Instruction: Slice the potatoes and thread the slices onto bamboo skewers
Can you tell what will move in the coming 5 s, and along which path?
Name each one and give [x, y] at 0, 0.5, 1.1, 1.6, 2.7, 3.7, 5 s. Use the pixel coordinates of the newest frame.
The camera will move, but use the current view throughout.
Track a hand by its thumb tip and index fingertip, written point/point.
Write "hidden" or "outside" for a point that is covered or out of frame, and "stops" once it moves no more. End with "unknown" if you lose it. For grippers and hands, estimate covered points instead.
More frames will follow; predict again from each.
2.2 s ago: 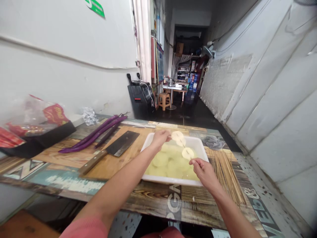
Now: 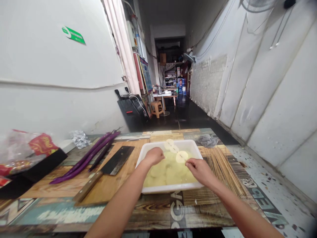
bamboo skewer with potato slices: [176, 151] [173, 150] [173, 151] [174, 151] [168, 154] hidden hidden
left hand: [167, 159]/[163, 161] [163, 165]/[164, 160] [164, 153]/[169, 145] [167, 152]/[170, 148] [164, 177]/[165, 172] [169, 147]/[166, 145] [174, 147]/[169, 146]
right hand: [187, 163]/[186, 167] [188, 155]/[189, 159] [187, 154]/[188, 159] [187, 152]/[190, 157] unknown

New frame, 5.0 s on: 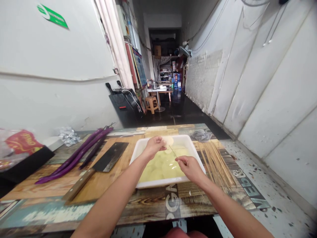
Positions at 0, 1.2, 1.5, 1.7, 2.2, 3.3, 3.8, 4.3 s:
right hand: [179, 161]/[174, 162] [180, 160]/[176, 158] [179, 159]/[175, 157] [179, 157]/[174, 158] [181, 160]/[177, 157] [185, 162]/[181, 161] [180, 159]/[179, 162] [180, 161]/[179, 165]

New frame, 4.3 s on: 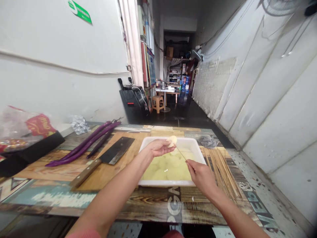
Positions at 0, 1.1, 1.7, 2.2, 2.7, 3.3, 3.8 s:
bamboo skewer: [182, 154] [184, 153] [182, 152] [183, 149] [190, 150] [188, 149] [179, 152]
round potato slice: [172, 141] [175, 141] [174, 141] [182, 148] [188, 147] [186, 147] [182, 158]
round potato slice: hidden hidden hidden hidden hidden [174, 150] [166, 136]
left hand: [171, 142]/[173, 141] [177, 143]/[176, 144] [175, 143]/[174, 143] [183, 152]/[183, 153] [175, 167]/[178, 160] [176, 147]/[173, 147] [165, 135]/[163, 135]
right hand: [188, 164]/[185, 169] [187, 159]/[185, 161] [187, 161]/[184, 165] [189, 157]/[185, 160] [192, 156]/[188, 160] [191, 157]/[187, 161] [190, 167]/[185, 171]

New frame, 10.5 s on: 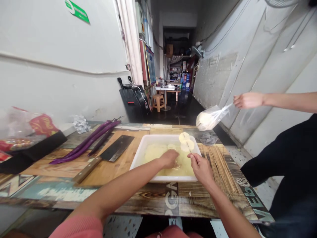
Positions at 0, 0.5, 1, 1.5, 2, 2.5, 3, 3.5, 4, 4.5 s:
bamboo skewer: [188, 145] [184, 148] [176, 147] [175, 148] [177, 147] [175, 147] [175, 146] [174, 148] [175, 147] [177, 146]
round potato slice: [188, 145] [184, 149] [179, 153] [179, 152] [179, 152] [179, 152] [179, 152] [178, 153] [179, 152] [180, 151]
round potato slice: [184, 138] [180, 142] [174, 146] [174, 147] [174, 146] [173, 146] [173, 146] [172, 147] [174, 146] [175, 145]
round potato slice: hidden [171, 150] [163, 132] [164, 132] [167, 134] [165, 134] [165, 134] [164, 135] [166, 135] [169, 135]
left hand: [179, 166]/[180, 159] [175, 150]/[169, 153] [165, 132]/[163, 133] [165, 132]/[162, 133] [168, 134]/[166, 136] [163, 134]/[162, 135] [164, 132]/[163, 133] [163, 135]/[161, 135] [166, 134]/[164, 135] [169, 135]/[167, 137]
right hand: [192, 156]/[187, 157] [189, 158]/[184, 160] [186, 162]/[182, 165] [185, 162]/[181, 165] [186, 160]/[182, 164] [185, 160]/[182, 164] [186, 159]/[183, 164] [184, 162]/[181, 164] [185, 160]/[182, 164] [186, 159]/[183, 163]

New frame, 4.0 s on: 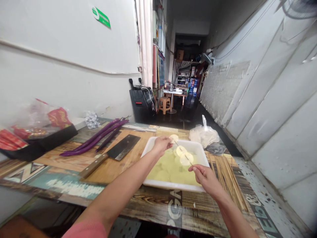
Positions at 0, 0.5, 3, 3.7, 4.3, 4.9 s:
round potato slice: [187, 159] [187, 158] [181, 153] [180, 153] hidden hidden
round potato slice: [182, 151] [183, 151] [175, 150] [173, 152] hidden hidden
left hand: [174, 138]/[171, 139] [177, 140]/[175, 141] [157, 133]/[155, 127] [183, 182]/[189, 176] unknown
right hand: [192, 168]/[189, 172] [193, 167]/[190, 171] [189, 156]/[190, 161] [233, 176]/[236, 178] [233, 186]/[230, 183] [232, 180]/[230, 183]

